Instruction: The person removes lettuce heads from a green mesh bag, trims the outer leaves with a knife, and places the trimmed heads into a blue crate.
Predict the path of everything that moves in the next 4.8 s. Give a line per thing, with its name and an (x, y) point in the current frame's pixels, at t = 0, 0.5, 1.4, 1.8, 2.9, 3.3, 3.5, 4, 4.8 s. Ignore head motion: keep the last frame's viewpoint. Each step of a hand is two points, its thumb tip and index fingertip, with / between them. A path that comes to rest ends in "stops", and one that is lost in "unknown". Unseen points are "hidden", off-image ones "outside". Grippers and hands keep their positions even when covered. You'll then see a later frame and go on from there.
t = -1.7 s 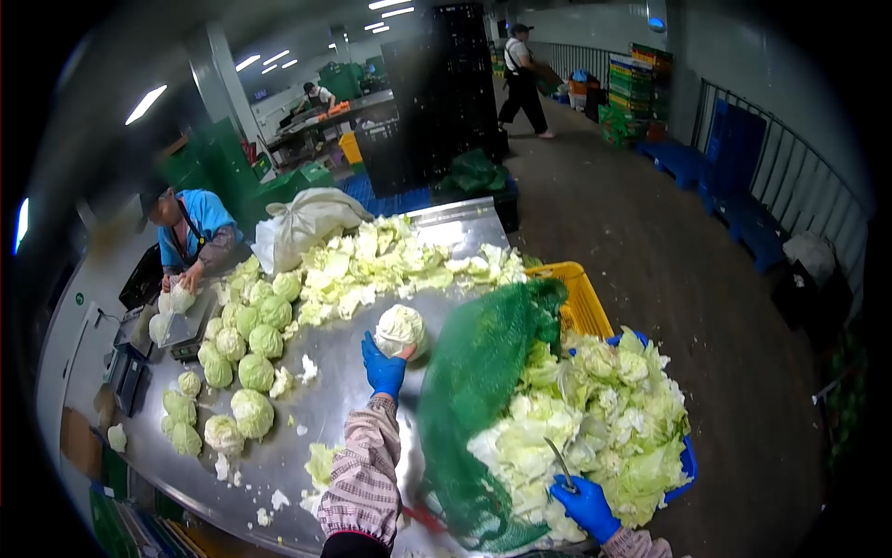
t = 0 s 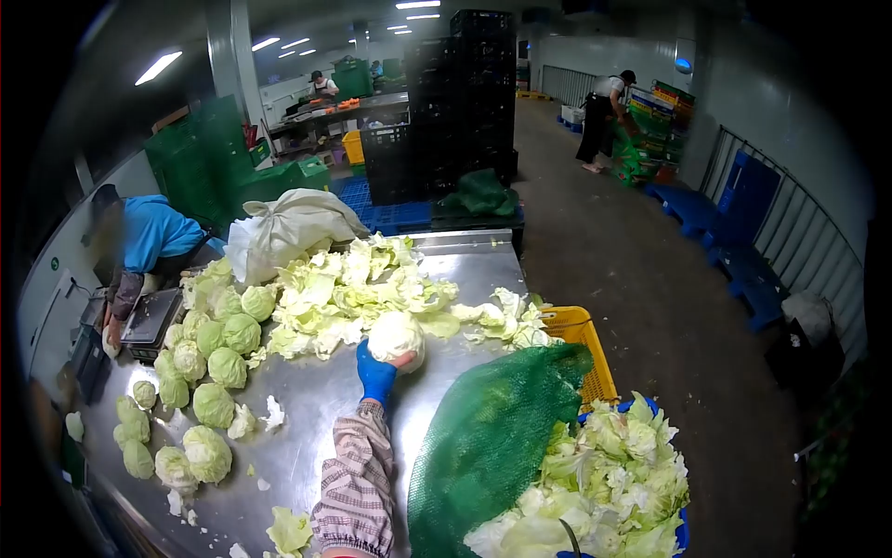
pale lettuce head: (396, 340) (512, 539) outside outside outside outside outside outside outside
trimming knife: (571, 538) (561, 523) outside outside outside (564, 545) (569, 541) (568, 551) outside
left hand: (407, 354)/(381, 336) outside/(470, 520) outside outside outside outside outside outside outside
right hand: outside/(560, 557) outside/(572, 533) outside outside outside outside outside outside outside

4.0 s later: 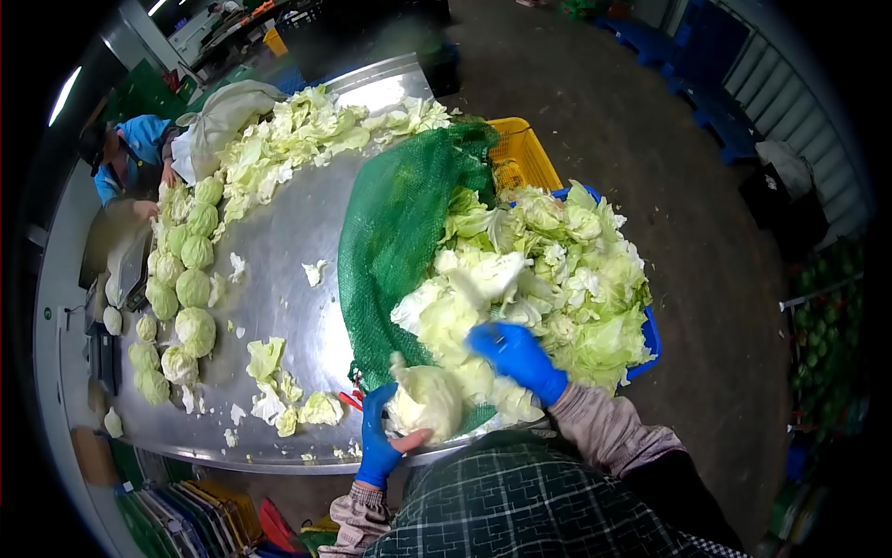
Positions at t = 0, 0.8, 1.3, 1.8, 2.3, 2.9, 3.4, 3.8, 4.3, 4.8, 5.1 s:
pale lettuce head: (424, 402) (432, 407) (437, 402) (424, 404) (420, 410) (419, 401) (385, 355) (415, 385) (427, 385) (448, 365) (447, 363)
trimming knife: (474, 303) (472, 378) (455, 383) (437, 389) (432, 378) (448, 356) (389, 386) (465, 366) (452, 326) (454, 361) (472, 321)
left hand: (431, 430)/(396, 392) (445, 436)/(407, 394) (447, 411)/(405, 384) (419, 401)/(413, 385) (418, 417)/(401, 385) (417, 405)/(405, 383) (343, 383)/(361, 341) (364, 397)/(416, 374) (436, 415)/(399, 364) (466, 395)/(406, 340) (472, 399)/(407, 352)
right hand: (468, 344)/(470, 332) (457, 400)/(468, 370) (452, 389)/(467, 378) (450, 404)/(458, 380) (433, 397)/(437, 369) (456, 404)/(459, 386) (416, 402)/(433, 332) (449, 378)/(455, 351) (456, 357)/(462, 345) (473, 384)/(487, 346) (480, 357)/(487, 329)

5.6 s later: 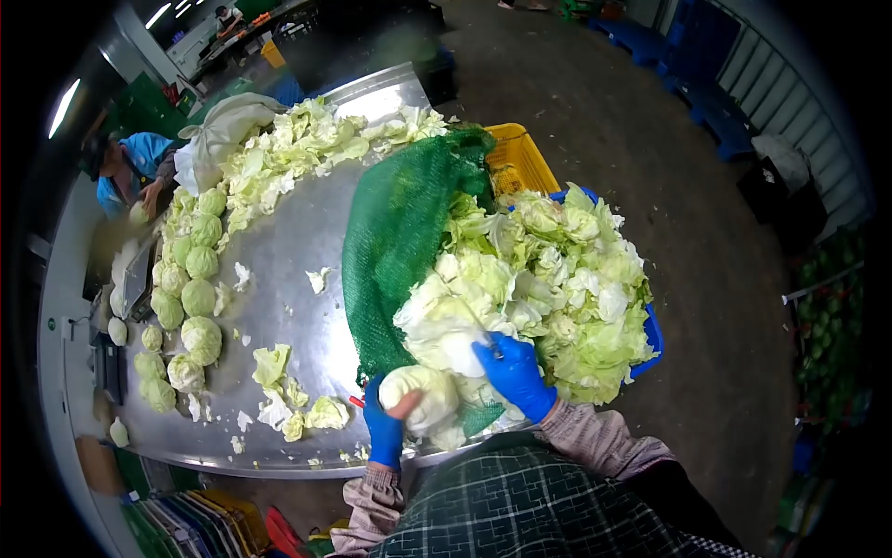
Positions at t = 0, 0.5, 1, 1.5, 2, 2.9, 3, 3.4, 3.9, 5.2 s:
pale lettuce head: (418, 398) (412, 385) (373, 374) (352, 366) (330, 386) (167, 332) (160, 329) (180, 329) (174, 324) (174, 324)
trimming knife: (484, 335) (443, 345) (451, 341) (461, 336) (474, 330) (338, 381) (330, 384) (304, 393) (349, 387) (231, 438)
small bunch of leaf scraps: (288, 396) (288, 396) (288, 396) (288, 396) (288, 396) (288, 396) (288, 396) (288, 396) (309, 381) (354, 379)
left hand: (419, 396)/(389, 377) (424, 408)/(365, 361) (311, 389)/(345, 342) (312, 388)/(341, 340) (283, 411)/(299, 365) unknown
right hand: (476, 347)/(481, 336) (450, 395)/(457, 353) (461, 380)/(474, 315) (435, 402)/(442, 340) (424, 397)/(424, 358) unknown

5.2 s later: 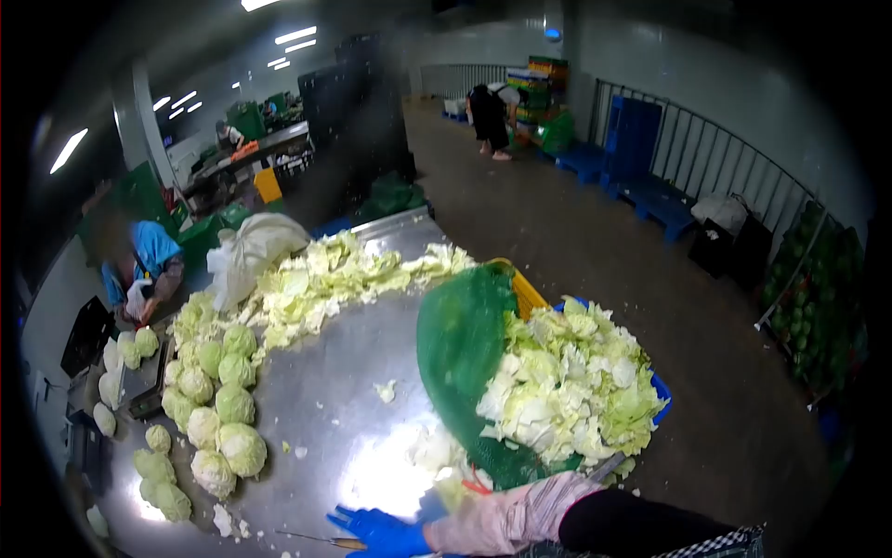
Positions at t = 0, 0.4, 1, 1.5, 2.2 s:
green mesh bag: (461, 349) (461, 349) (476, 335) (531, 339) (532, 348)
small bunch of leaf scraps: (446, 467) (453, 476) (491, 439) (582, 430) hidden
heap of trimmed outer leaves: (537, 402) (537, 402) (566, 369) (599, 353) (581, 332)
left hand: (452, 495)/(429, 484) (416, 455)/(389, 446) (461, 352)/(428, 342) (545, 346)/(529, 332) (544, 347)/(538, 358)
right hand: (353, 545)/(340, 510) (464, 517)/(449, 491) (496, 445)/(500, 407) (584, 410)/(580, 385) (604, 398)/(593, 382)

